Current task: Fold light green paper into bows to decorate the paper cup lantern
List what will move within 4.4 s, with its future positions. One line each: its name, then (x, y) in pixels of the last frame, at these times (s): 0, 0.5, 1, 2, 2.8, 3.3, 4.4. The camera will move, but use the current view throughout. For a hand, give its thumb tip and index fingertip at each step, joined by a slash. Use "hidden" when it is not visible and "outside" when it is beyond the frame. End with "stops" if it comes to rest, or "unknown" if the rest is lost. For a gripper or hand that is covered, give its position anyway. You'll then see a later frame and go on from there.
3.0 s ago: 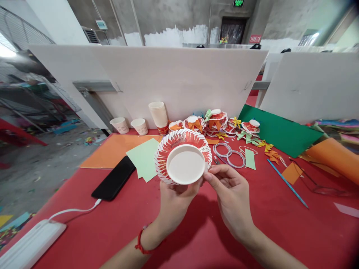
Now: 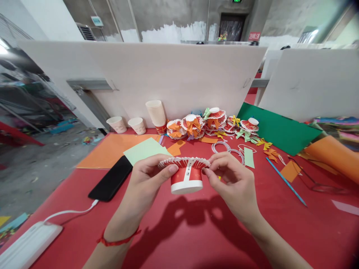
left hand: (178, 164)/(176, 166) (180, 165)/(176, 166) (181, 164)/(177, 166) (183, 161)/(183, 163) (185, 159)/(186, 161) (190, 160)/(189, 161) (193, 174)/(195, 162)
right hand: (206, 170)/(210, 174) (208, 169)/(212, 170) (207, 168)/(208, 170) (215, 163)/(211, 174) (204, 167)/(200, 170) (207, 166)/(204, 172) (204, 177)/(195, 169)

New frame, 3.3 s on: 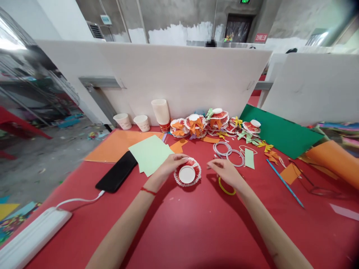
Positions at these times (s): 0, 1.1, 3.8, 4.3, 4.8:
red and white paper cup lantern: (187, 173) (189, 168) (190, 164) stops
light green paper sheet: (149, 153) (149, 153) (171, 152) (197, 160) (205, 152)
left hand: (192, 157)/(190, 159) (194, 172)/(196, 160) (165, 147)/(165, 154) (175, 158)/(176, 161) (189, 144)/(200, 148)
right hand: (207, 164)/(204, 169) (204, 174)/(195, 167) (218, 175)/(212, 178) (218, 149)/(222, 155) (232, 142)/(235, 151)

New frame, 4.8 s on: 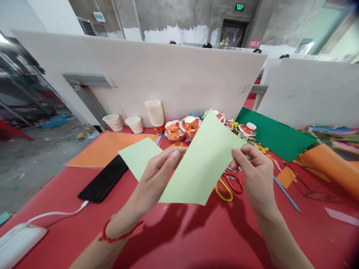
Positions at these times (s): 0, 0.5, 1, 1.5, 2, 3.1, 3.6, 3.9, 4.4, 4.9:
light green paper sheet: (203, 159) (214, 153) (201, 143) (189, 159) (173, 148) (183, 150) (194, 151) (199, 146) (200, 152) (191, 160)
left hand: (184, 151)/(197, 155) (186, 165)/(189, 170) (177, 155)/(187, 151) (172, 157)/(181, 143) (197, 177)/(188, 145) (155, 137)/(156, 136) (194, 157)/(202, 156) (188, 150)/(204, 153) (193, 160)/(194, 140) (186, 158)/(185, 148)
right hand: (232, 148)/(236, 158) (241, 145)/(244, 149) (227, 166)/(212, 163) (224, 171)/(220, 177) (207, 177)/(213, 184) (215, 167)/(219, 160) (194, 177)/(201, 180) (198, 178)/(197, 182) (198, 179)/(193, 184) (221, 172)/(194, 168)

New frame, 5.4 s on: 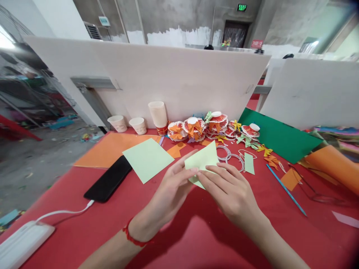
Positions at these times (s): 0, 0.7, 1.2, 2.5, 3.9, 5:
light green paper sheet: (203, 162) (219, 188) (217, 193) (212, 200) (223, 196) (227, 197)
left hand: (200, 165)/(202, 156) (198, 172)/(214, 173) (212, 187)/(209, 183) (210, 189)/(203, 194) (195, 187)/(189, 190) (201, 179)/(203, 183)
right hand: (209, 181)/(196, 176) (224, 171)/(229, 181) (228, 177)/(230, 186) (222, 187)/(232, 184) (233, 181)/(238, 180) (232, 179)/(237, 179)

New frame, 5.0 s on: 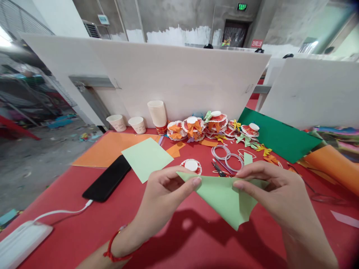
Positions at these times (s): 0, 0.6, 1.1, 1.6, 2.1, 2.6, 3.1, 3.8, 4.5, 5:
light green paper sheet: (226, 197) (223, 195) (222, 194) (224, 196) (226, 196) (224, 194) (217, 195) (217, 197) (211, 202) (203, 197)
left hand: (200, 178)/(201, 183) (198, 178)/(196, 188) (198, 177)/(196, 185) (199, 178)/(195, 183) (191, 166)/(192, 177) (193, 177)/(197, 180) (200, 177)/(204, 179) (198, 177)/(201, 184) (179, 159)/(177, 181) (168, 153)/(181, 162)
right hand: (231, 179)/(236, 179) (231, 179)/(233, 179) (229, 180)/(234, 179) (231, 181)/(236, 179) (232, 180)/(236, 179) (231, 179)/(235, 177) (226, 182)/(232, 182) (224, 182)/(228, 181) (219, 184)/(223, 184) (209, 184)/(216, 184)

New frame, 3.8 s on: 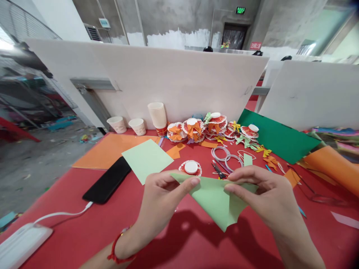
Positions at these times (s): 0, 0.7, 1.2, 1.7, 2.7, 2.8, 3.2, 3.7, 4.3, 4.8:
light green paper sheet: (217, 198) (211, 204) (203, 198) (202, 197) (206, 196) (207, 198) (206, 198) (205, 195) (203, 189) (204, 196)
left hand: (198, 179)/(200, 185) (179, 161)/(177, 182) (168, 155)/(181, 164) (187, 161)/(181, 181) (196, 172)/(196, 174) (200, 175)/(199, 178) (207, 180)/(204, 183) (207, 181)/(203, 183) (192, 164)/(185, 171) (184, 155)/(183, 161)
right hand: (223, 183)/(228, 182) (218, 186)/(223, 185) (209, 185)/(216, 186) (210, 179)/(218, 179) (214, 179)/(224, 172) (213, 181)/(223, 172) (212, 182)/(219, 175) (211, 182)/(221, 176) (214, 180)/(225, 178) (215, 181)/(226, 180)

